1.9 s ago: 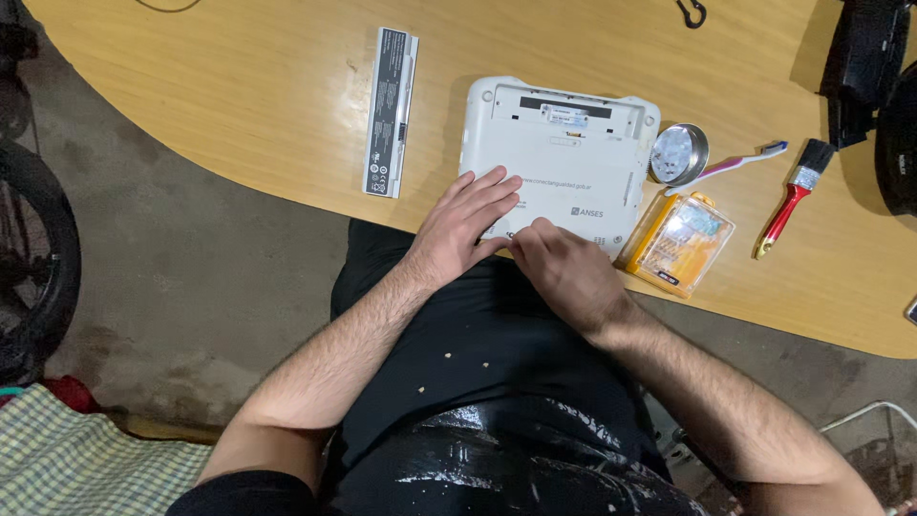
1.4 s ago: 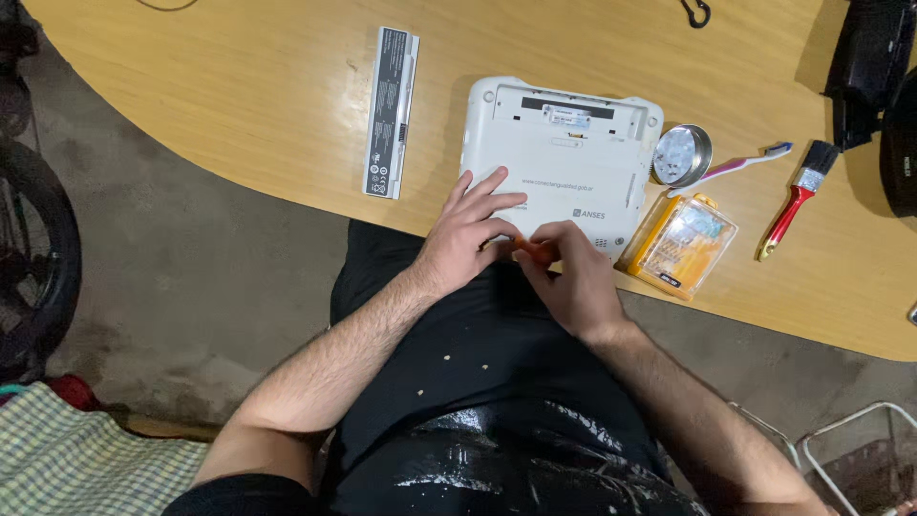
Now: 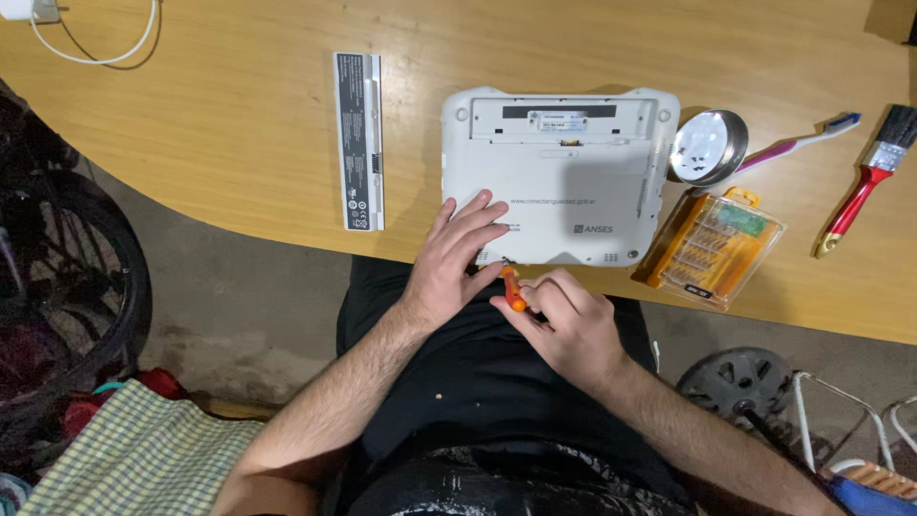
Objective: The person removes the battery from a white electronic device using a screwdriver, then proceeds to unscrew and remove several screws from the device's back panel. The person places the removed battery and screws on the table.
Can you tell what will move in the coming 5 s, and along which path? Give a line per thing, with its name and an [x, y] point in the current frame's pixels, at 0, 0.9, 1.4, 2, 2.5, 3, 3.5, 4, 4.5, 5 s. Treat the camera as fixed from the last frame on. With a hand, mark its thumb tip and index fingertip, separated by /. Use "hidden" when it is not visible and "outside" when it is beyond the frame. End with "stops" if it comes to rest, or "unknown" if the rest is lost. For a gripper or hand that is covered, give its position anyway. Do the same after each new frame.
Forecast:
orange-handled screwdriver: [513, 291] [507, 286] [495, 284] hidden hidden hidden hidden [503, 276] stops
left hand: [507, 264]/[508, 229] [525, 281]/[517, 252] [507, 276]/[508, 267] [502, 269]/[504, 266] [516, 270]/[503, 264] [514, 272]/[495, 267] [514, 266]/[493, 263] [500, 268]/[495, 222] stops
right hand: [507, 299]/[527, 301] [502, 288]/[508, 281] [506, 296]/[497, 288] [526, 281]/[522, 279] [477, 279]/[498, 273] [493, 287]/[501, 278] [497, 286]/[499, 283] [506, 282]/[519, 274] [502, 275]/[514, 267] [513, 274]/[509, 267]

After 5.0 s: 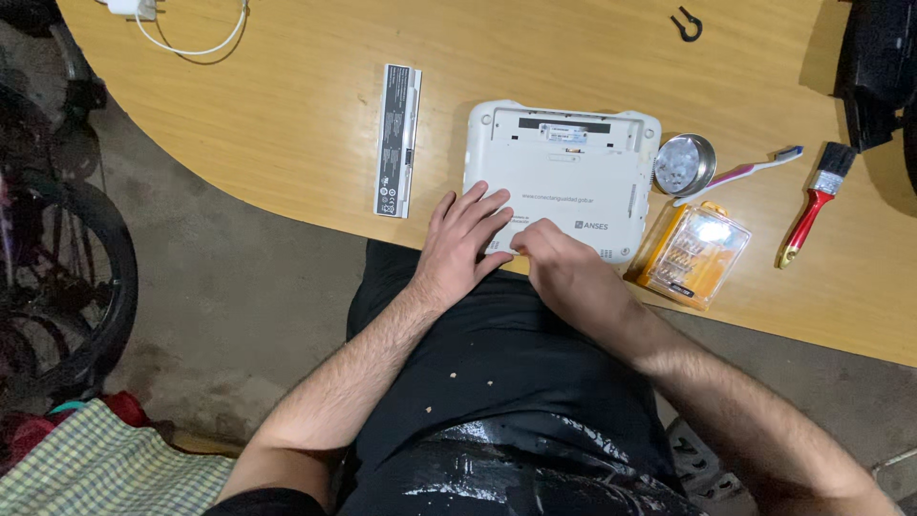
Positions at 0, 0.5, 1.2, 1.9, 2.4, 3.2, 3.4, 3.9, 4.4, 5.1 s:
orange-handled screwdriver: [519, 252] [537, 253] [588, 234] [651, 252] [652, 277] [583, 238] [555, 235] [508, 219] [489, 245] hidden
tiny dark screw: hidden [513, 250] [548, 216] hidden hidden hidden hidden hidden hidden hidden
left hand: [513, 256]/[510, 211] [511, 257]/[512, 210] [537, 237]/[528, 206] [632, 200]/[635, 197] [683, 192]/[684, 171] [437, 219]/[453, 198] [455, 233]/[459, 196] [476, 250]/[461, 191] [482, 249]/[475, 203] [479, 252]/[475, 207]
right hand: [524, 255]/[521, 249] [533, 256]/[528, 241] [605, 227]/[610, 225] [661, 241]/[672, 243] [662, 267]/[679, 266] [579, 236]/[589, 219] [544, 232]/[549, 219] [495, 226]/[501, 216] [481, 246]/[478, 242] [483, 241]/[485, 254]

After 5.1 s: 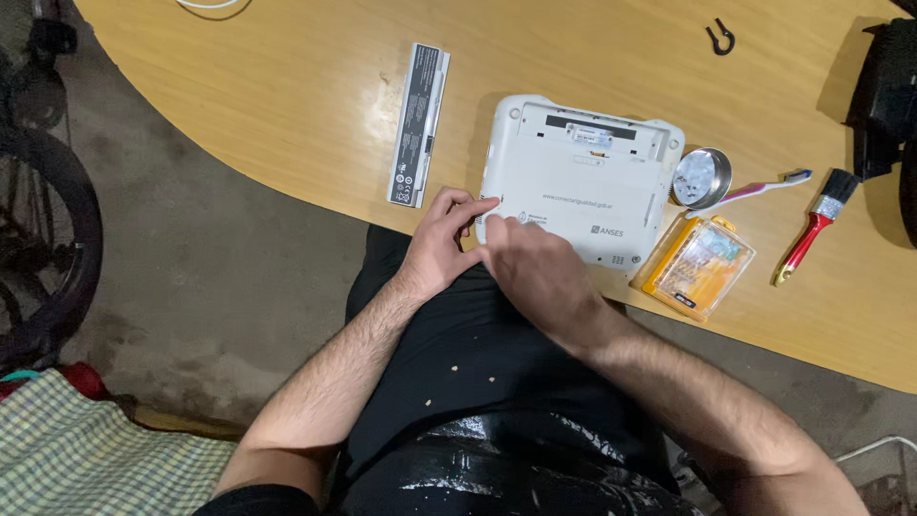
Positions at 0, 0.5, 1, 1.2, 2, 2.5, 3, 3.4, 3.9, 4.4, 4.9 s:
right hand: [504, 239]/[505, 252] [498, 247]/[502, 251] [481, 246]/[497, 246] [486, 238]/[513, 238] [499, 241]/[519, 237] [508, 247]/[524, 248] [497, 253]/[514, 249] [486, 243]/[511, 246] [483, 242]/[503, 227] [488, 243]/[504, 239] [484, 249]/[499, 242]

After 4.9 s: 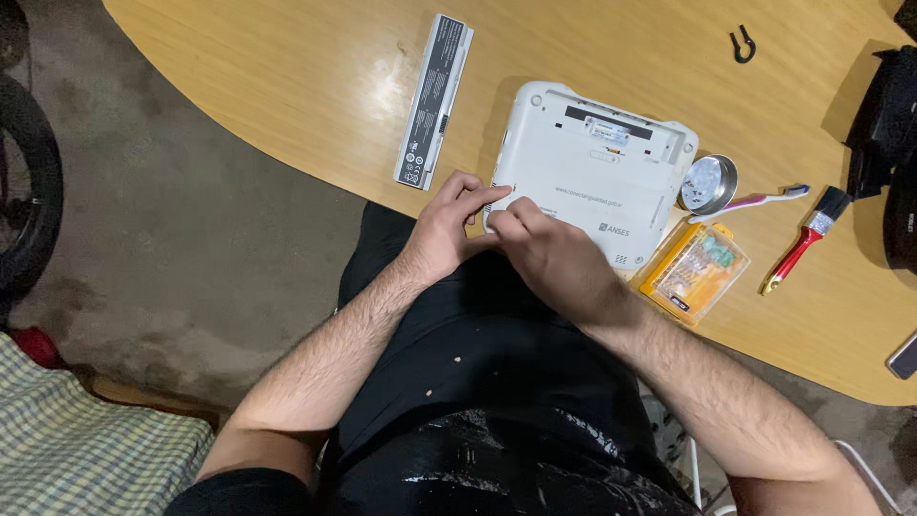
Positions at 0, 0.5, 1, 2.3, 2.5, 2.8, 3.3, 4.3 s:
orange-handled screwdriver: hidden hidden [523, 231] [509, 229] [503, 227] [501, 226] [497, 225] [527, 228]
right hand: [493, 238]/[509, 232] [512, 236]/[513, 222] [526, 236]/[516, 223] [517, 232]/[506, 213] [499, 237]/[504, 204] [500, 226]/[513, 223] [507, 226]/[513, 224] [532, 239]/[524, 208]

